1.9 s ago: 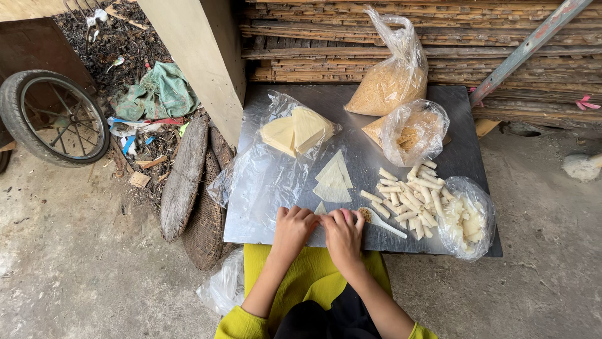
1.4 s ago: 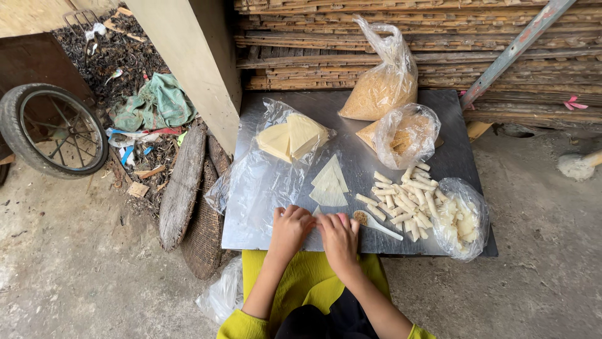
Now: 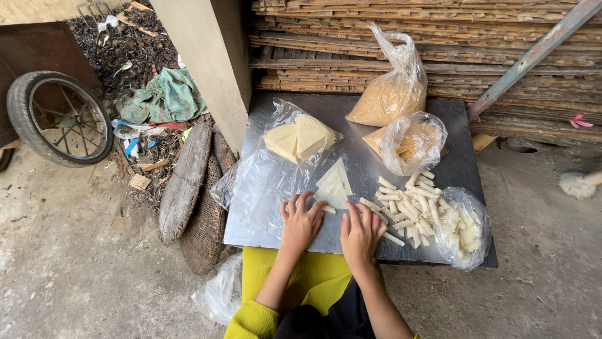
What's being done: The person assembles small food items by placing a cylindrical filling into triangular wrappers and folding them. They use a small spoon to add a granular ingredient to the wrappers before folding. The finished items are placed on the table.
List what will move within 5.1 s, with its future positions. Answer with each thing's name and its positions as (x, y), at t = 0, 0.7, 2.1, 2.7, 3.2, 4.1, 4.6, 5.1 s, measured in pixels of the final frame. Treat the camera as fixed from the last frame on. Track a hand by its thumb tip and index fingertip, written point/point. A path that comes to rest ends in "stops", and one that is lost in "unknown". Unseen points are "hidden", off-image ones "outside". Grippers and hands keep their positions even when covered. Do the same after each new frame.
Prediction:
white soup spoon: (388, 235) (388, 235) (347, 232) (337, 232) (337, 231) (335, 230) (360, 222) (363, 222)
thin pastry wrapper: (326, 208) (461, 225) hidden hidden hidden hidden hidden hidden
thin pastry wrapper: (332, 191) (332, 191) (332, 227) stops
left hand: (321, 213)/(324, 203) (323, 209)/(325, 193) (323, 246)/(320, 242) (319, 244)/(317, 238) (319, 244)/(320, 234) (317, 241)/(317, 228) (324, 238)/(325, 229) (323, 243)/(327, 232)
right hand: (344, 215)/(348, 204) (422, 191)/(426, 188) (363, 241)/(362, 237) (360, 248)/(354, 235) (356, 249)/(351, 237) (355, 247)/(351, 238) (373, 239)/(376, 233) (344, 244)/(349, 238)

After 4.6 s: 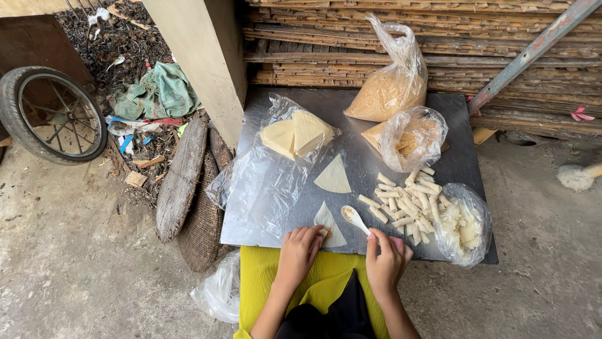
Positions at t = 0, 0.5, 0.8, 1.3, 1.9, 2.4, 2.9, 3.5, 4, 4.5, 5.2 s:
thin pastry wrapper: (327, 227) (328, 226) (327, 224) (326, 220) stops
left hand: (320, 238)/(321, 228) (319, 243)/(323, 231) (318, 244)/(323, 233) (319, 238)/(319, 232) (320, 232)/(319, 227) (319, 225)/(318, 223) (317, 224)/(316, 220) (321, 225)/(317, 222) (319, 222)/(318, 218) (320, 223)/(319, 214) (319, 223)/(320, 213)
right hand: (370, 236)/(372, 230) (341, 243)/(346, 237) (335, 242)/(338, 230) (325, 245)/(329, 230) (326, 223)/(328, 220) (325, 226)/(326, 221) (324, 225)/(323, 216) (323, 232)/(327, 218) (324, 225)/(326, 218) stops

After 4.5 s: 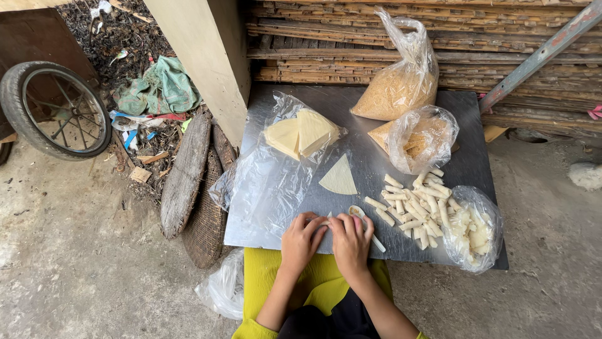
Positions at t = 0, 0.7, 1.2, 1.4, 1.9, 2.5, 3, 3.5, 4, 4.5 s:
white soup spoon: (363, 220) (363, 220) (363, 220) (363, 220) (363, 220) (393, 202) (420, 150) (417, 156) (426, 155) (400, 186)
small finished pastry roll: (393, 182) (393, 182) (393, 182) (393, 182) (393, 182) (373, 176) stops
left hand: (324, 228)/(324, 219) (323, 229)/(325, 218) (322, 228)/(318, 209) (322, 225)/(321, 208) (331, 188)/(330, 186) (333, 189)/(332, 187) (333, 190)/(335, 185) (331, 184)/(332, 180) (330, 187)/(335, 180) (339, 184)/(337, 180)
right hand: (332, 226)/(332, 219) (329, 228)/(332, 220) (328, 230)/(334, 213) (340, 218)/(340, 208) (412, 209)/(420, 200) (406, 217)/(410, 213) (432, 153)/(438, 150) (431, 159)/(430, 159) (445, 162)/(443, 162) (420, 197)/(419, 193)

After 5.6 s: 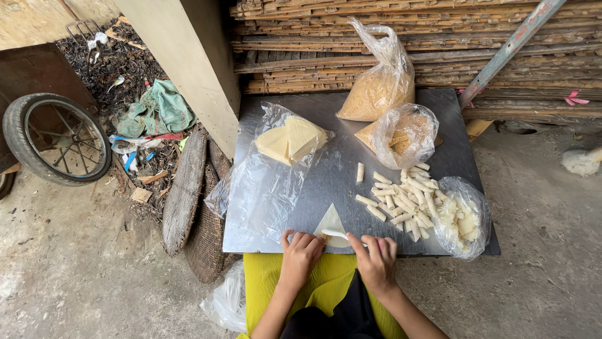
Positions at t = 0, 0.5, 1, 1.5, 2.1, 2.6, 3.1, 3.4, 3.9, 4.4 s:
white soup spoon: (336, 234) (362, 221) stops
left hand: (321, 245)/(321, 240) (324, 245)/(325, 229) (324, 247)/(327, 238) (324, 247)/(324, 241) (322, 238)/(320, 235) (322, 243)/(322, 235) (321, 241)/(320, 240) (321, 238)/(321, 233) (319, 234)/(320, 230) (319, 231)/(318, 227)
right hand: (357, 243)/(351, 234) (376, 233)/(380, 226) (345, 250)/(354, 238) (332, 248)/(338, 231) (329, 237)/(331, 232) (329, 238)/(330, 231) (329, 240)/(328, 233) (326, 240)/(327, 233) (326, 236)/(326, 227) (326, 236)/(326, 225)

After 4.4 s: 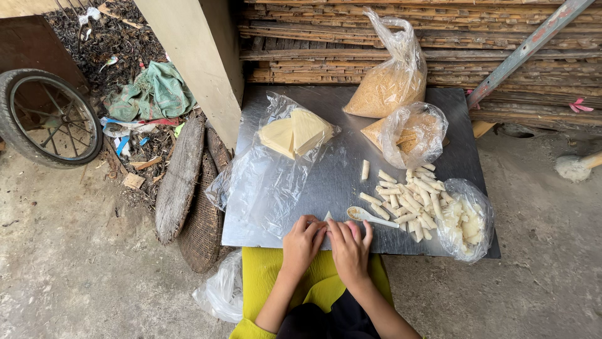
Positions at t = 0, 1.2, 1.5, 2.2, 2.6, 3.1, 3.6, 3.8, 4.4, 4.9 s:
thin pastry wrapper: (327, 220) (323, 218) (325, 207) hidden hidden hidden hidden hidden hidden hidden
stack of triangular wrappers: (277, 136) (277, 136) (277, 136) (277, 136) (277, 136) (277, 136) (282, 139) (282, 138) (268, 155) (212, 250)
left hand: (324, 228)/(323, 224) (318, 226)/(317, 217) (312, 226)/(311, 216) (301, 229)/(304, 219) (255, 221)/(234, 212) (261, 203)/(263, 203) (282, 140)/(276, 124) (280, 135)/(268, 119) (252, 160)/(252, 155) (201, 262)/(200, 254)
right hand: (330, 233)/(331, 223) (327, 231)/(332, 213) (324, 213)/(330, 193) (437, 190)/(451, 172) (400, 218)/(404, 201) (352, 233)/(350, 223) (333, 246)/(329, 236) (333, 245)/(330, 236) (333, 245)/(329, 236) (301, 232)/(297, 215)

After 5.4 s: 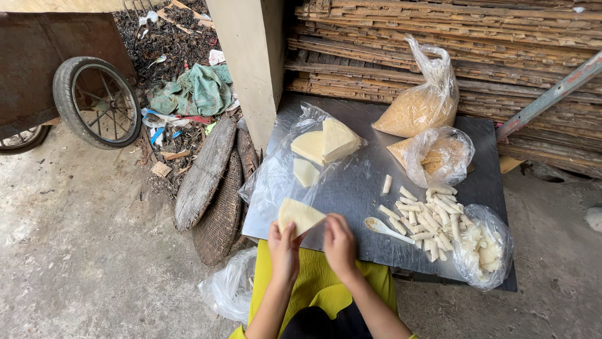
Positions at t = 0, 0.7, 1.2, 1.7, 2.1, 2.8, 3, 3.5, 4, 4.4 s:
thin pastry wrapper: hidden hidden (295, 218) (360, 157) (346, 185) (356, 194) stops
thin pastry wrapper: hidden hidden hidden hidden hidden (318, 195) (332, 175) (345, 190) stops
left hand: (290, 222)/(288, 218) (303, 238)/(305, 226) (297, 221)/(296, 212) (295, 226)/(298, 216) (296, 226)/(297, 218) (306, 217)/(303, 201) (301, 229)/(303, 214) (301, 221)/(301, 217) (302, 224)/(300, 220) (300, 227)/(299, 221)
right hand: (327, 225)/(323, 215) (328, 225)/(325, 217) (315, 220)/(313, 217) (360, 173)/(357, 168) (359, 197)/(358, 194) (319, 190)/(319, 187) (340, 177)/(341, 172) (352, 211)/(352, 207) (347, 222)/(349, 206) (336, 213)/(338, 210)

